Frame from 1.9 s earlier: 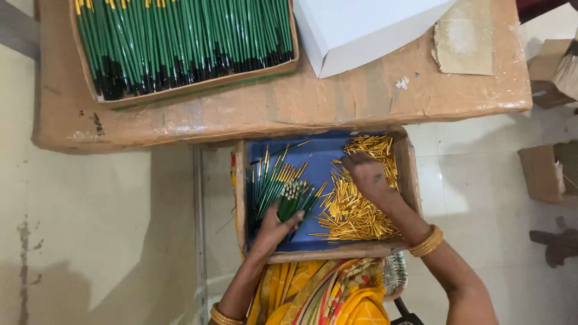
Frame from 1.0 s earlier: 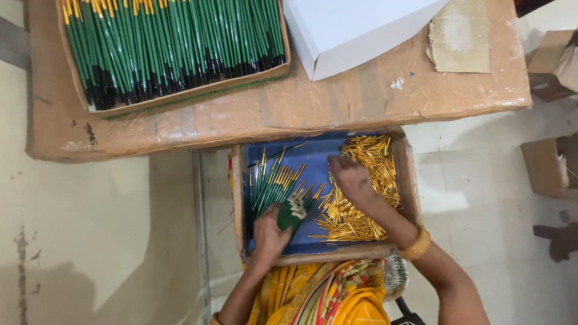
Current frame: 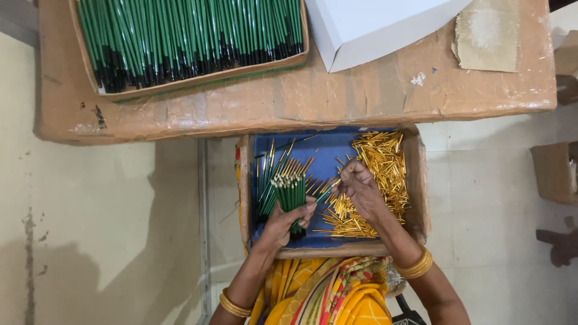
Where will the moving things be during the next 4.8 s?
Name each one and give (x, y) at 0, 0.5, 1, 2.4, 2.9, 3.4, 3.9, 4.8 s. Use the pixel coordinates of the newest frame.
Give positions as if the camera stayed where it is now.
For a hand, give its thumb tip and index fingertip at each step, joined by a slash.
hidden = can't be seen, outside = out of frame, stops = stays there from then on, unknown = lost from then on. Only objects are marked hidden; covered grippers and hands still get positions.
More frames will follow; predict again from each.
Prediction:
bundle of green brush handles: (292, 199) (305, 219) (283, 200) (293, 198) (289, 209) (291, 199) (304, 213) (291, 198)
left hand: (312, 206)/(313, 201) (300, 225)/(302, 206) (301, 211)/(300, 207) (312, 203)/(314, 198) (299, 215)/(283, 203) (309, 206)/(311, 199) (306, 221)/(303, 206) (308, 205)/(312, 201)
right hand: (345, 172)/(347, 176) (335, 185)/(333, 190) (351, 158)/(350, 155) (344, 173)/(341, 171) (352, 162)/(354, 151) (342, 169)/(339, 171) (331, 187)/(331, 196) (341, 171)/(338, 174)

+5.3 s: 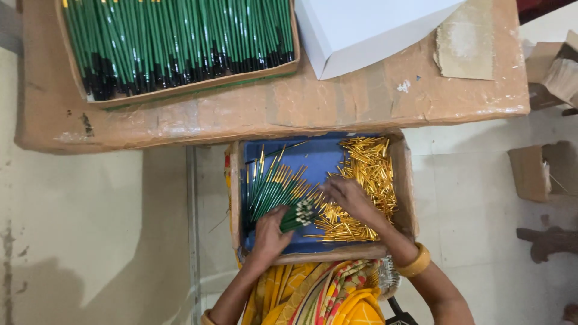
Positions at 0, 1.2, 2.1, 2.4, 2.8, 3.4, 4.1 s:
bundle of green brush handles: (295, 217) (288, 198) (270, 199) (282, 196) (295, 220) (273, 207) (289, 214)
left hand: (293, 224)/(291, 208) (307, 209)/(310, 203) (289, 209)/(291, 202) (301, 203)/(304, 197) (297, 228)/(291, 209) (291, 216)/(289, 203) (297, 215)/(290, 203)
right hand: (323, 189)/(323, 192) (340, 178)/(339, 178) (340, 152)/(343, 146) (334, 169)/(332, 170) (324, 193)/(325, 196) (342, 155)/(346, 151) (327, 182)/(325, 181)

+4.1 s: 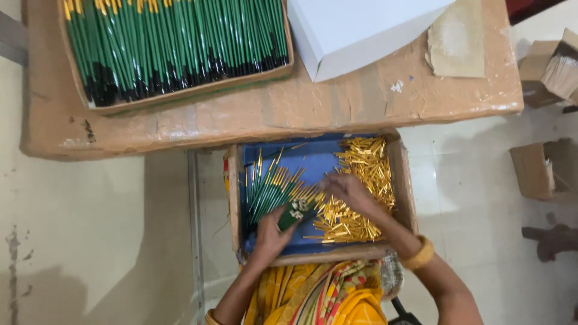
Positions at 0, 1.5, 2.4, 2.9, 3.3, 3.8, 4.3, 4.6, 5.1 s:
bundle of green brush handles: (291, 216) (295, 218) (278, 208) (279, 218) (271, 208) (286, 209) (271, 220) (269, 209) (288, 213)
left hand: (299, 217)/(291, 205) (291, 228)/(289, 208) (297, 214)/(300, 207) (286, 222)/(278, 211) (289, 212)/(292, 203) (305, 214)/(306, 207) (281, 225)/(280, 219) (289, 215)/(287, 205) (303, 219)/(300, 216)
right hand: (328, 184)/(326, 183) (312, 183)/(314, 181) (329, 176)/(327, 180) (346, 174)/(345, 173) (330, 163)/(332, 162) (323, 183)/(323, 184) (339, 161)/(336, 156) (323, 165)/(324, 163) (316, 188)/(315, 193)

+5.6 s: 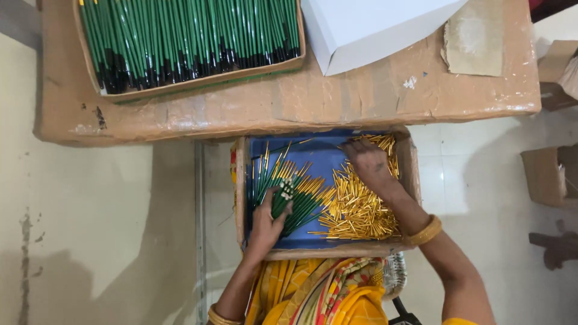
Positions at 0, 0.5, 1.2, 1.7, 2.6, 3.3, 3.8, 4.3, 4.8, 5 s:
bundle of green brush handles: (281, 200) (289, 193) (305, 214) (276, 201) (291, 198) (282, 201) (294, 194) (288, 207) (287, 193) (289, 194)
left hand: (290, 204)/(283, 188) (307, 198)/(312, 191) (300, 220)/(308, 198) (290, 206)/(292, 204) (312, 208)/(312, 201) (282, 213)/(280, 202) (312, 202)/(313, 198) (292, 211)/(283, 200) (305, 201)/(308, 194) (307, 202)/(310, 198)
right hand: (355, 158)/(344, 149) (348, 161)/(345, 161) (335, 177)/(336, 180) (337, 150)/(337, 147) (332, 180)/(333, 184) (353, 148)/(354, 138) (343, 170)/(341, 171) (343, 161)/(343, 151) (335, 166)/(332, 168) (332, 174)/(332, 176)

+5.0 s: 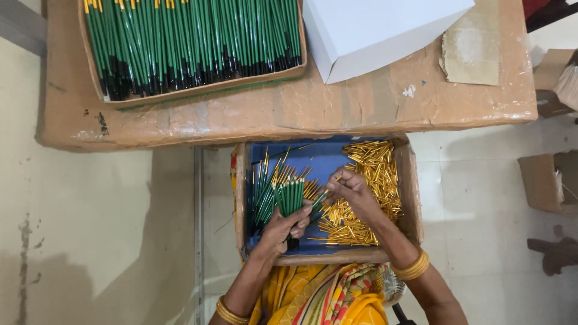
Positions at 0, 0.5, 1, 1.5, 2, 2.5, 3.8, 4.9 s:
bundle of green brush handles: (290, 200) (282, 215) (291, 202) (301, 209) (282, 215) (288, 209) (305, 214) (301, 219)
left hand: (307, 208)/(310, 205) (288, 224)/(281, 214) (306, 210)/(309, 202) (316, 214)/(316, 208) (285, 226)/(288, 218) (285, 222)/(280, 206) (305, 220)/(306, 208) (296, 225)/(299, 208)
right hand: (332, 181)/(332, 183) (352, 162)/(348, 153) (349, 160)/(352, 159) (334, 185)/(334, 187) (354, 168)/(350, 157) (351, 164)/(347, 161) (329, 191)/(328, 192) (321, 188)/(321, 192)

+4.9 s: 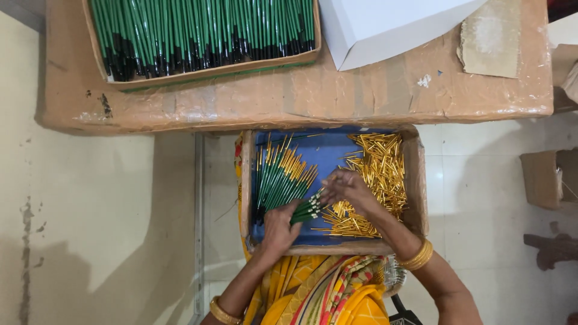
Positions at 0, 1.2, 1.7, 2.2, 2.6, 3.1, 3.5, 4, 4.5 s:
bundle of green brush handles: (305, 210) (305, 207) (286, 197) (295, 200) (284, 197) (291, 191) (297, 194) (283, 202) (293, 194)
left hand: (300, 217)/(304, 199) (297, 216)/(300, 198) (301, 202)/(299, 193) (310, 204)/(312, 197) (290, 202)/(291, 197) (304, 200)/(305, 196) (313, 201)/(317, 196) (292, 206)/(293, 204) (308, 200)/(312, 194)
right hand: (327, 180)/(327, 185) (327, 185)/(324, 190) (332, 163)/(331, 161) (331, 175)/(334, 178) (365, 146)/(368, 132) (348, 158)/(350, 156) (342, 172)/(341, 175) (355, 154)/(353, 149) (344, 167)/(344, 162)

